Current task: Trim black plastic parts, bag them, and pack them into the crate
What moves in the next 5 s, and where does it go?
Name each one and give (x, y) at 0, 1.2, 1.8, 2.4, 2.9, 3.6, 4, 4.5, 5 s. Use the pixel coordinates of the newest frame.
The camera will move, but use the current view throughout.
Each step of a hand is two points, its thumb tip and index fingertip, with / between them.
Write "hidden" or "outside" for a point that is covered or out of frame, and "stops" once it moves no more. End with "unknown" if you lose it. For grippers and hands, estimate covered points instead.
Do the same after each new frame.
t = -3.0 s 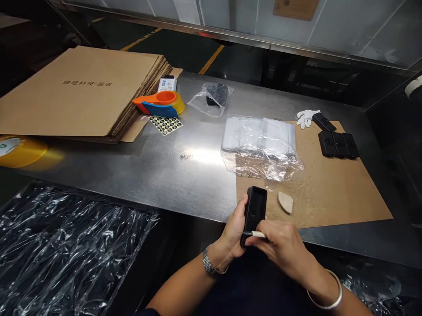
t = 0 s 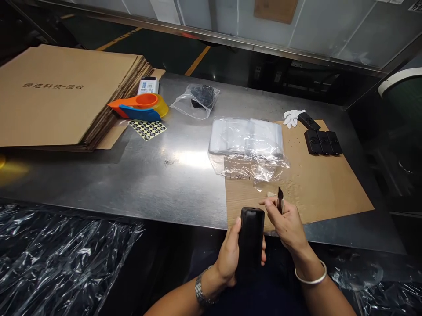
black plastic shell: (251, 243) (249, 262) (249, 263) (248, 254) (249, 259) (254, 259) (260, 214) (249, 243) (251, 238)
slim utility knife: (282, 205) (290, 225) (292, 228) (289, 215) (281, 222) (283, 209) (298, 230) (271, 229) (267, 231)
left hand: (241, 215)/(266, 241) (243, 217)/(268, 254) (243, 217)/(267, 260) (247, 217)/(266, 253) (250, 221)/(267, 266) (251, 222)/(271, 260) (233, 201)/(248, 203) (246, 223)/(240, 214) (249, 226)/(238, 218)
right hand: (265, 203)/(261, 210) (268, 226)/(269, 223) (269, 226)/(271, 227) (269, 216)/(263, 208) (261, 224)/(256, 221) (270, 211)/(261, 219) (275, 224)/(273, 212) (274, 233)/(264, 225) (268, 234)/(263, 237)

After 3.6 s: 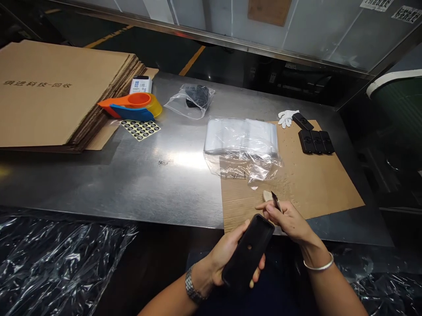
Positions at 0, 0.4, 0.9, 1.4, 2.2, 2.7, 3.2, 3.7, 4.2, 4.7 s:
black plastic shell: (249, 253) (254, 208) (244, 235) (246, 232) (248, 236) (248, 237) (237, 220) (230, 207) (230, 216) (230, 216)
slim utility knife: (278, 205) (292, 225) (266, 225) (262, 228) (263, 227) (260, 229) (276, 202) (297, 194) stops
small clear plastic bag: hidden hidden hidden hidden hidden hidden hidden (260, 188) (256, 188) (253, 178)
left hand: (247, 221)/(266, 257) (228, 199)/(244, 202) (241, 221)/(236, 212) (244, 223)/(234, 216) (245, 227)/(236, 220) (246, 229)/(236, 221) (228, 209)/(228, 203) (222, 211)/(233, 214) (245, 222)/(252, 224) (259, 175)/(256, 175)
right hand: (265, 209)/(257, 217) (270, 221)/(268, 209) (269, 230)/(259, 222) (263, 231)/(259, 234) (262, 228)/(256, 231) (260, 230)/(253, 226) (277, 203)/(273, 199) (270, 187)/(269, 182) (257, 177)/(257, 183) (252, 185)/(250, 192)

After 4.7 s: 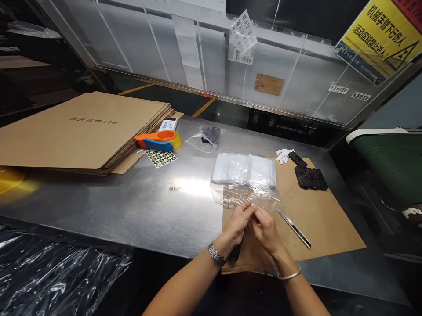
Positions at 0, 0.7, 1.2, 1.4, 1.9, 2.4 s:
black plastic shell: (236, 247) (236, 247) (236, 247) (236, 247) (236, 237) (235, 251)
small clear plastic bag: (253, 209) (240, 216) (239, 227) (232, 218) (208, 218) (221, 230)
left hand: (258, 206)/(255, 206) (234, 206)/(235, 207) (232, 219)/(230, 227) (226, 222)/(227, 216) (211, 221)/(214, 218) (218, 230)/(223, 223)
right hand: (252, 216)/(250, 223) (245, 223)/(243, 227) (242, 224)/(247, 229) (238, 221)/(239, 228) (240, 244)/(244, 249) (240, 251)/(244, 268)

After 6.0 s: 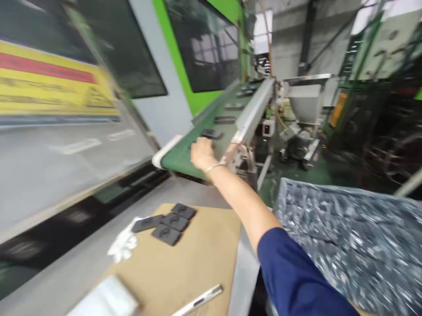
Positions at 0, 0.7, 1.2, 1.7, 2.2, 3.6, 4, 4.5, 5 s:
black plastic shell: (184, 176) outside outside outside outside outside outside outside outside
slim utility knife: (194, 304) (194, 304) (194, 304) (194, 304) (194, 304) (194, 304) (194, 304) (189, 299) outside

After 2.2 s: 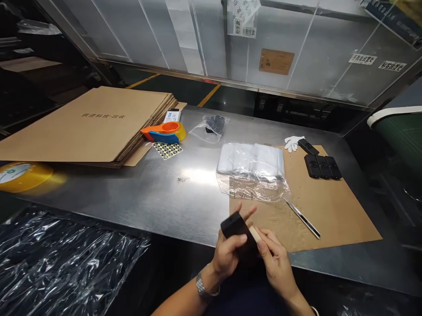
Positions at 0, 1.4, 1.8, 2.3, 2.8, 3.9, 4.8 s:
black plastic shell: (240, 237) (232, 234) (228, 234) (245, 249) (231, 225) (222, 224) (211, 225)
slim utility knife: (303, 219) (303, 219) (303, 219) (300, 215) (267, 256) (247, 271) (243, 261)
beige sponge wedge: (256, 236) (242, 249) (247, 250) (276, 222) stops
left hand: (245, 233)/(240, 203) (227, 207)/(239, 208) (225, 211)/(234, 213) (253, 238)/(250, 228) (217, 206)/(229, 197) (199, 213)/(206, 193) (178, 224)/(187, 199)
right hand: (258, 243)/(251, 228) (245, 263)/(236, 245) (252, 256)/(246, 244) (298, 214)/(298, 211) (269, 263)/(265, 267) (246, 278)/(249, 297) (254, 276)/(242, 246)

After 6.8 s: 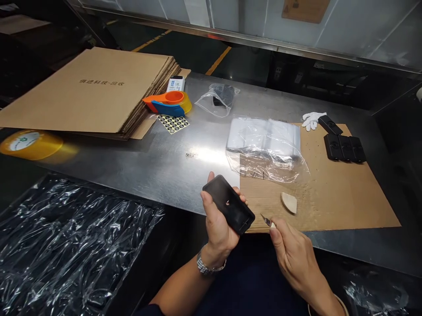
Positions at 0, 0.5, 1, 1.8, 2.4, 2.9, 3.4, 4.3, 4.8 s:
black plastic shell: (229, 205) (230, 206) (233, 206) (236, 206) (245, 207) (259, 217) (264, 234) (266, 246) (261, 231)
slim utility knife: (273, 226) (268, 233) (269, 232) (270, 231) (278, 230) (264, 241) (283, 219) (292, 207) (281, 218)
left hand: (202, 190)/(212, 173) (204, 192)/(213, 173) (210, 194)/(214, 174) (217, 191)/(221, 173) (233, 185)/(252, 185) (254, 195)/(268, 196) (263, 206)/(279, 220) (264, 213)/(282, 231) (251, 210)/(258, 199)
right hand: (272, 230)/(267, 234) (271, 239)/(267, 229) (272, 238)/(269, 226) (271, 232)/(277, 245) (276, 231)/(269, 234) (254, 242)/(264, 243) (264, 227)/(267, 204) (282, 204)/(279, 212) (269, 215)/(269, 223)

